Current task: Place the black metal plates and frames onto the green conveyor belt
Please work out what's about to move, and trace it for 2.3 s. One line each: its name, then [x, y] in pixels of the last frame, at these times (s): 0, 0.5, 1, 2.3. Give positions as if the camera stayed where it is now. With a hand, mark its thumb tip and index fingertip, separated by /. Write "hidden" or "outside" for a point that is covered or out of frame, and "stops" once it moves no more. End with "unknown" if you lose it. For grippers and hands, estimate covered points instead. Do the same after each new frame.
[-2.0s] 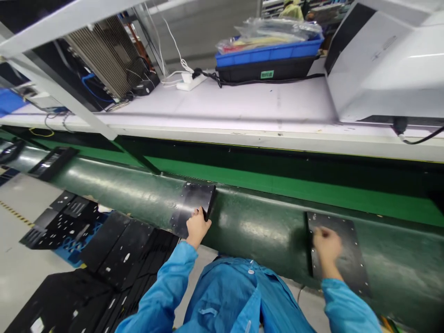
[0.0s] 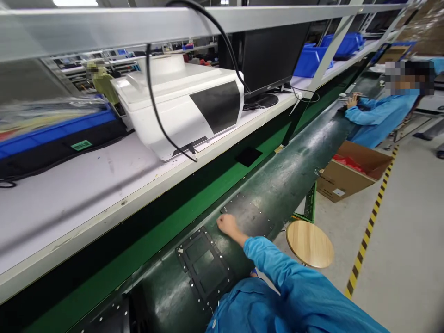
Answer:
small glossy black panel: [248, 155] [250, 151] [241, 151] [196, 283]
right hand: [219, 222]/[219, 224] [240, 164]/[251, 165] [239, 159]/[240, 161] [219, 274]/[222, 277]

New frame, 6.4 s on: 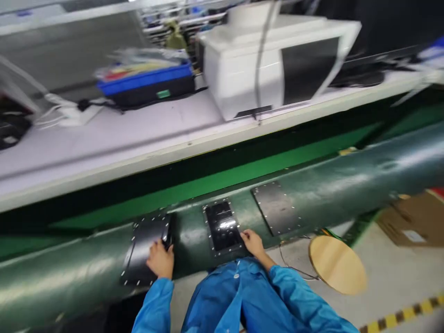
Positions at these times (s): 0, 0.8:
small glossy black panel: [223, 226] [223, 215]
black metal cover plate with studs: [146, 250] [203, 243]
left hand: [168, 245]/[161, 240] [180, 240]/[180, 237]
right hand: [242, 234]/[242, 235] [216, 231]/[215, 232]

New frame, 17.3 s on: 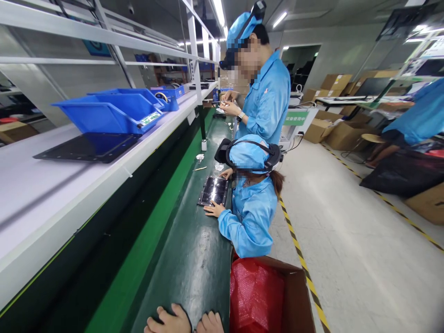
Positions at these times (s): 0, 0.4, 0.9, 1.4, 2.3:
right hand: [204, 295]/[199, 301] [193, 317]/[195, 307] [196, 332]/outside outside outside/[195, 331]

